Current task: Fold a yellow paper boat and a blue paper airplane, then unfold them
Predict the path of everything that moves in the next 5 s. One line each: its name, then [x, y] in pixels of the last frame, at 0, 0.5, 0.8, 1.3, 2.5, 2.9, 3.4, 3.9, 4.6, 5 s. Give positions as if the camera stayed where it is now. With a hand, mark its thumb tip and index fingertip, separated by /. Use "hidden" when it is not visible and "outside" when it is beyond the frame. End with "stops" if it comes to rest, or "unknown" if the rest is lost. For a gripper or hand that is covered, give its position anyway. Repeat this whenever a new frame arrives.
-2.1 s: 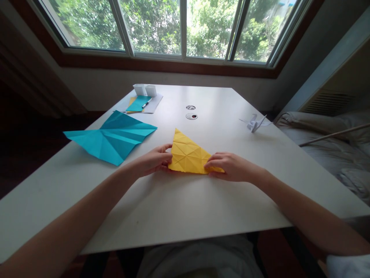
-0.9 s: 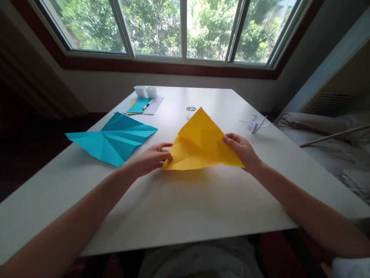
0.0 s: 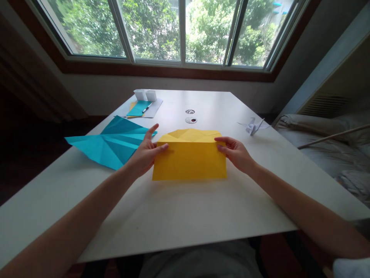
yellow origami paper: [190, 154] [191, 152] [195, 170] [198, 190] [193, 154] [192, 155] [193, 169] [198, 168] [196, 170] [198, 175]
left hand: [171, 147]/[161, 128] [173, 150]/[174, 142] [174, 157]/[176, 149] [179, 168]/[185, 154] [178, 152]/[178, 143] [180, 150]/[179, 146] [184, 154]/[184, 151] [184, 156]/[190, 161] [190, 166]/[193, 156] [192, 171]/[196, 171]
right hand: [219, 147]/[216, 141] [217, 149]/[213, 142] [226, 136]/[222, 130] [217, 162]/[207, 154] [217, 149]/[215, 142] [213, 151]/[213, 148] [211, 165]/[215, 163] [210, 153]/[215, 158] [207, 163]/[203, 158] [206, 168]/[200, 167]

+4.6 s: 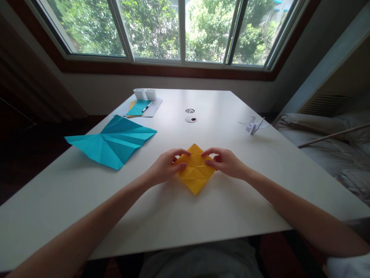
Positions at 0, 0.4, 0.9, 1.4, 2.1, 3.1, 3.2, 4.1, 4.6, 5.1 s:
yellow origami paper: [195, 169] [197, 174] [199, 176] [195, 159] [198, 159] [202, 159] [203, 159] [200, 164] stops
left hand: [189, 165]/[192, 155] [191, 170]/[195, 170] [192, 173]/[196, 158] [184, 159]/[185, 154] [191, 167]/[185, 165] [197, 183]/[201, 178] [197, 185]/[202, 178] [187, 166]/[182, 168] [185, 165]/[183, 157] [185, 165]/[184, 158]
right hand: [206, 162]/[202, 158] [205, 167]/[200, 167] [203, 177]/[197, 160] [207, 165]/[206, 147] [201, 182]/[199, 159] [207, 168]/[202, 152] [209, 160]/[206, 146] [210, 166]/[207, 150] [211, 165]/[208, 154] [211, 165]/[209, 150]

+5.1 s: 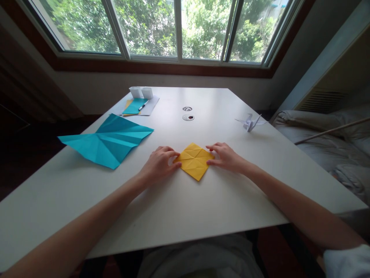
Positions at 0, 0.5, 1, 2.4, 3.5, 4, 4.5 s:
yellow origami paper: [195, 161] [194, 160] [195, 163] [186, 167] [188, 168] stops
left hand: [181, 162]/[180, 156] [181, 163]/[180, 156] [179, 162]/[180, 163] [185, 172]/[191, 173] [184, 177]/[190, 172] [185, 177]/[188, 178] [189, 172]/[192, 172]
right hand: [207, 162]/[205, 148] [207, 162]/[205, 150] [211, 160]/[207, 161] [204, 170]/[198, 169] [205, 167]/[201, 167] stops

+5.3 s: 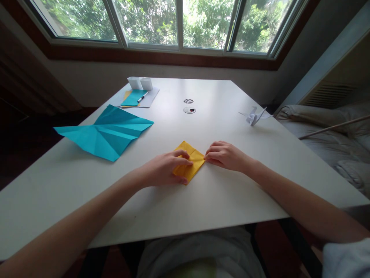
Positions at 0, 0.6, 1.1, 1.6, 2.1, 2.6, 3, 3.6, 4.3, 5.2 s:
yellow origami paper: [190, 161] [189, 156] [192, 157] [191, 157] [192, 156] [194, 155] [198, 143] [198, 158] stops
left hand: [187, 182]/[194, 167] [187, 173]/[189, 172] [189, 169]/[194, 169] [178, 168]/[173, 174] [178, 151]/[173, 153] [185, 156]/[180, 144] [185, 149]/[182, 141] [179, 165]/[183, 164] [180, 165]/[183, 165] [179, 156]/[179, 155]
right hand: [207, 161]/[206, 162] [206, 174]/[203, 172] [201, 170]/[195, 163] [207, 157]/[209, 159] [204, 158]/[205, 147] [206, 158]/[206, 145] [212, 146]/[210, 144] [217, 169]/[206, 155] [213, 156]/[208, 158] [213, 151]/[210, 151]

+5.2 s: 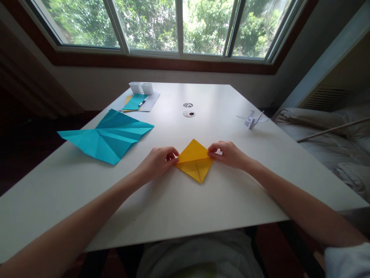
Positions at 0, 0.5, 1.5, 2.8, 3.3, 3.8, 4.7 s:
left hand: [178, 159]/[179, 159] [181, 163]/[193, 162] [172, 165]/[176, 170] [185, 168]/[184, 170] [189, 174]/[187, 168] [182, 162]/[182, 160] [184, 170]/[193, 169]
right hand: [211, 154]/[208, 155] [209, 156]/[201, 154] [211, 160]/[210, 164] [205, 166]/[204, 167] [200, 165]/[200, 167] [200, 156]/[202, 161] [200, 157]/[196, 154]

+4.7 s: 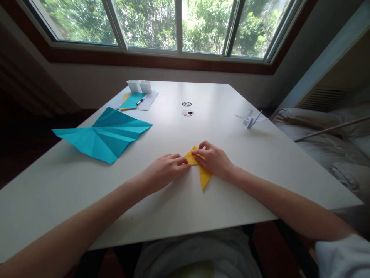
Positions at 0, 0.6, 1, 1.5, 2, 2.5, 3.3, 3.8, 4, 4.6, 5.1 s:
yellow origami paper: [198, 163] [198, 164] [197, 163] [196, 161] [202, 157] [193, 154] [196, 159] [195, 166] [196, 166] stops
left hand: [181, 169]/[191, 168] [183, 171]/[190, 168] [177, 171]/[180, 173] [178, 165]/[179, 163] [182, 159]/[185, 159] [178, 151]/[176, 152] [193, 175]/[193, 172] [192, 175]/[196, 157] [192, 175]/[197, 165] [194, 174]/[197, 169] [194, 175]/[199, 168]
right hand: [197, 156]/[193, 153] [194, 161]/[194, 154] [195, 163]/[194, 155] [195, 160]/[194, 152] [205, 152]/[196, 153] [206, 151]/[200, 146] [203, 156]/[202, 154] [208, 158]/[202, 159] [210, 160]/[200, 161] [197, 156]/[200, 156] [204, 156]/[209, 155]

